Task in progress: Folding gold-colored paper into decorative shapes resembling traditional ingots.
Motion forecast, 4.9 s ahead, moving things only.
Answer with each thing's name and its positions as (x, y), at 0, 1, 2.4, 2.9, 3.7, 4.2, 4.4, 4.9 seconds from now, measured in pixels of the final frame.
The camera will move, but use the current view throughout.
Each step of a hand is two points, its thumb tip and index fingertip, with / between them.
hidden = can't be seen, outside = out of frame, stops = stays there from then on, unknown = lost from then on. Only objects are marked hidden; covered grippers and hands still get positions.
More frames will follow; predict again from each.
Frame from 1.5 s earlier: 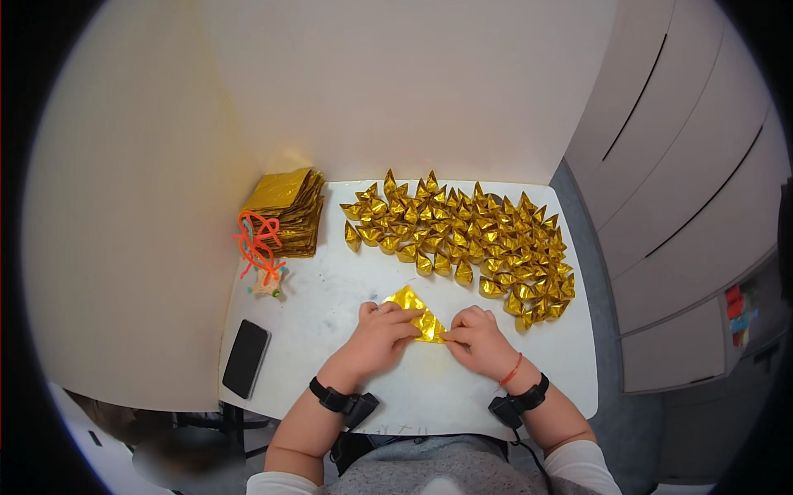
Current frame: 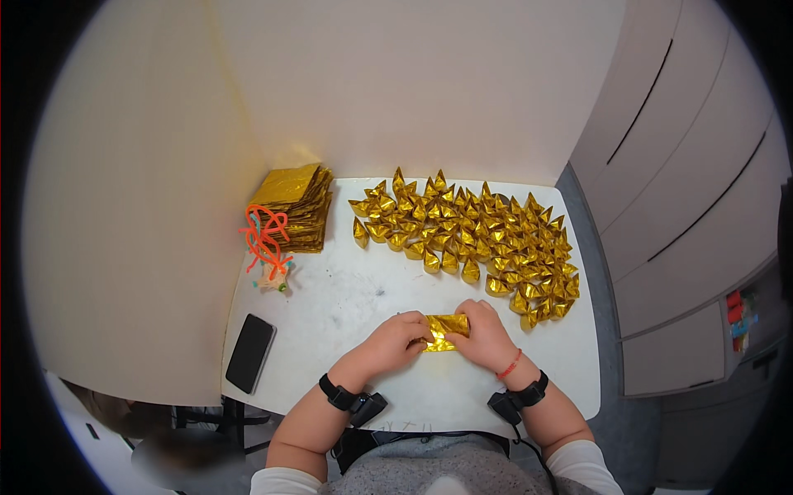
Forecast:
gold foil paper being folded: (442, 332) (440, 339) (439, 334) (437, 336) (432, 338) (425, 332) (428, 334) (436, 334)
left hand: (423, 347)/(428, 342) (424, 352)/(441, 341) (437, 350)/(440, 334) (430, 356)/(439, 330) (423, 360)/(435, 331) (414, 342)/(412, 322) (419, 345)/(415, 329) (421, 349)/(428, 343)
right hand: (452, 336)/(455, 314) (463, 353)/(457, 350) (445, 335)/(448, 323) (453, 335)/(460, 324) (446, 335)/(452, 324) (437, 340)/(444, 321) (437, 338)/(440, 324) (457, 342)/(449, 338)

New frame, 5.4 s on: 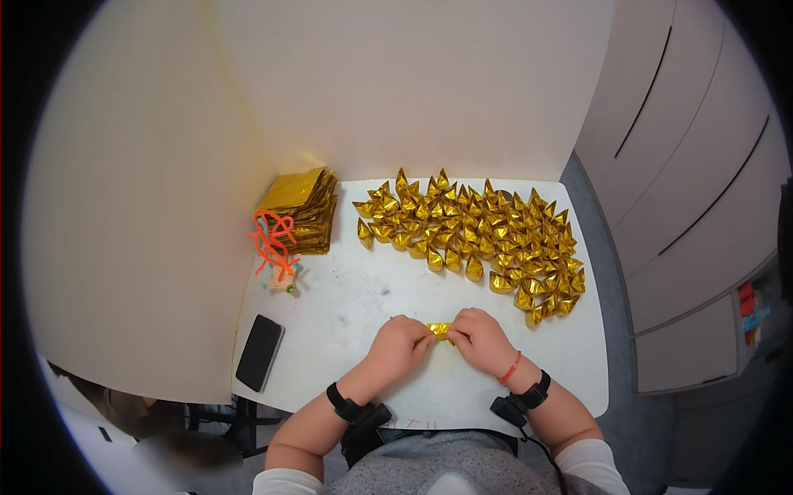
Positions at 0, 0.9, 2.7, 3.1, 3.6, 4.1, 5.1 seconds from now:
gold foil paper being folded: (440, 332) (441, 333) (446, 322) (445, 327) (448, 318) (455, 312) (463, 304)
left hand: (432, 342)/(428, 338) (430, 333)/(429, 328) (435, 301)/(442, 311) (448, 313)/(448, 312) (391, 280)/(402, 280) (454, 322)/(453, 321) (436, 307)/(448, 312)
right hand: (450, 336)/(453, 336) (449, 329)/(453, 325) (451, 323)/(455, 329) (447, 327)/(451, 332) (454, 319)/(459, 326) (456, 316)/(455, 317) (464, 307)/(463, 315)

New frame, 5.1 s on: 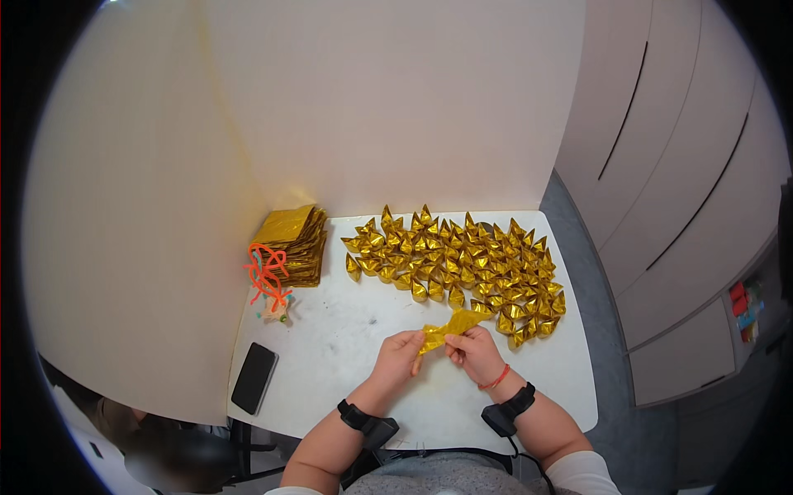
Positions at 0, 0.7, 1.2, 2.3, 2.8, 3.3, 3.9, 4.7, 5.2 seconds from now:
gold foil paper being folded: (447, 330) (429, 348) stops
left hand: (422, 334)/(434, 338) (427, 349)/(421, 321) (425, 365)/(428, 356) (416, 377)/(428, 358) (416, 376)/(430, 349) (415, 375)/(428, 349) (432, 376)/(431, 348) stops
right hand: (449, 333)/(448, 341) (434, 350)/(441, 350) (439, 363)/(434, 360) (435, 367)/(439, 361) (435, 366)/(438, 357) (433, 365)/(436, 358) (436, 365)/(440, 355) (434, 355)/(437, 352) (433, 367)/(442, 360)

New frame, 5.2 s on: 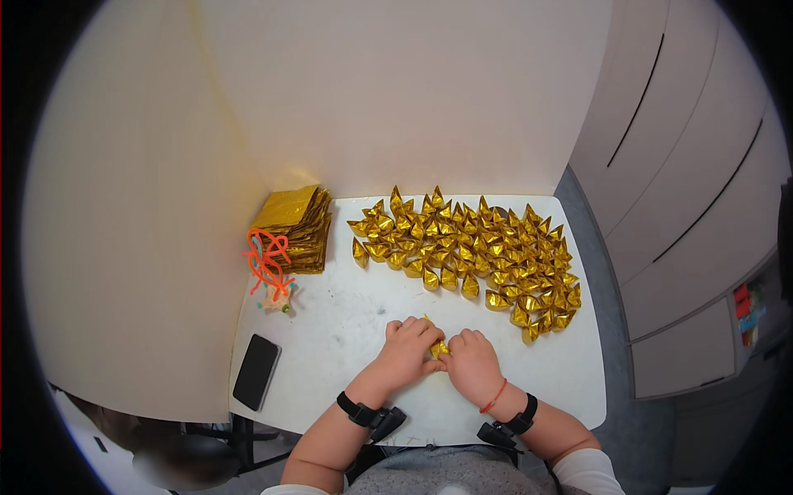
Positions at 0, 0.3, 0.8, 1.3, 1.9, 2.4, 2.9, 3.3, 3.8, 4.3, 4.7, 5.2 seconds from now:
gold foil paper being folded: (437, 345) (435, 352) (438, 359) (436, 354) (432, 353) (433, 352) (436, 359) (437, 339) (433, 337) (447, 328) (453, 326) (445, 335)
left hand: (444, 369)/(442, 340) (442, 369)/(436, 339) (435, 354)/(436, 347) (433, 347)/(432, 347) (428, 344)/(428, 340) (428, 345)/(428, 339) (438, 351)/(439, 346) (441, 344)/(435, 322) (437, 334)/(425, 313) (440, 343)/(434, 321) (433, 330)/(434, 326) (434, 332)/(436, 338)
right hand: (443, 359)/(452, 351) (442, 358)/(451, 351) (439, 356)/(448, 351) (446, 338)/(449, 344) (453, 336)/(447, 331) (459, 332)/(450, 332) (447, 348)/(446, 345) (455, 333)/(455, 331) (441, 353)/(443, 353) (446, 343)/(446, 342) (452, 335)/(449, 335) (452, 340)/(451, 327)

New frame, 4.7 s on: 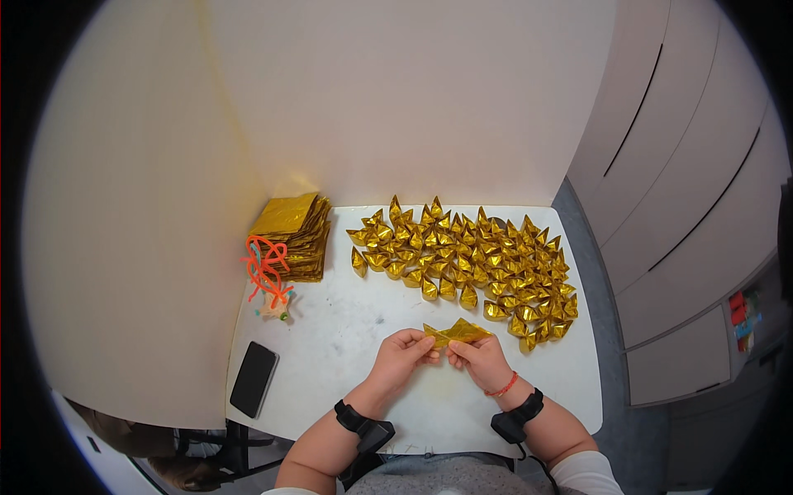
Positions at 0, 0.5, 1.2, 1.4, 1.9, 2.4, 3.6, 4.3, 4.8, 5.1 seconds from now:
gold foil paper being folded: (451, 335) (443, 344) (442, 344) (442, 346) (445, 339) (435, 366) (435, 364) (434, 358) (434, 359) (442, 351)
left hand: (431, 340)/(432, 336) (432, 341)/(434, 347) (435, 348)/(435, 349) (436, 351)/(434, 352) (433, 347)/(434, 339) (433, 369)/(437, 364) (422, 378)/(435, 354) (432, 379)/(433, 344) (442, 354)/(439, 343) (435, 347)/(430, 342)
right hand: (450, 344)/(447, 344) (450, 350)/(449, 336) (455, 349)/(451, 343) (454, 348)/(451, 344) (448, 348)/(447, 339) (448, 374)/(445, 370) (445, 366)/(450, 361) (445, 364)/(456, 354) (443, 362)/(450, 354) (451, 344)/(450, 350)

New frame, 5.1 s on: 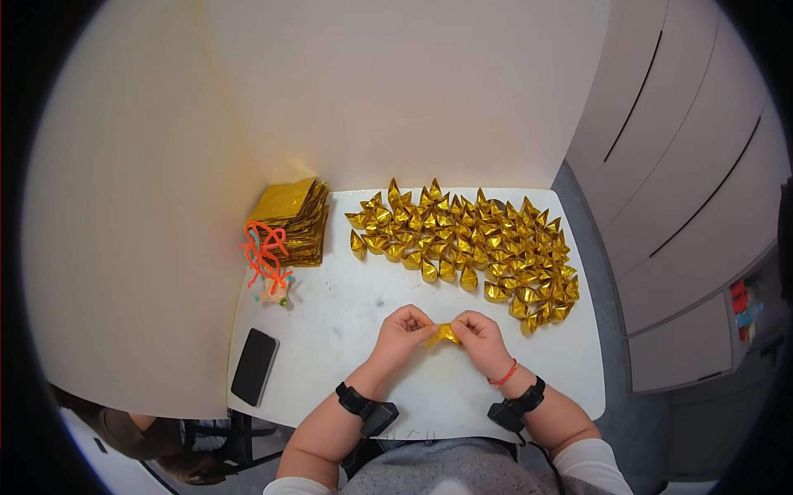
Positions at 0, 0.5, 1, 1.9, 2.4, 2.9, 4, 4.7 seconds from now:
left hand: (434, 330)/(429, 325) (431, 325)/(436, 317) (430, 322)/(438, 326) (429, 321)/(432, 328) (429, 319)/(434, 322) (436, 329)/(435, 325) (436, 330)/(440, 337) (432, 323)/(440, 333)

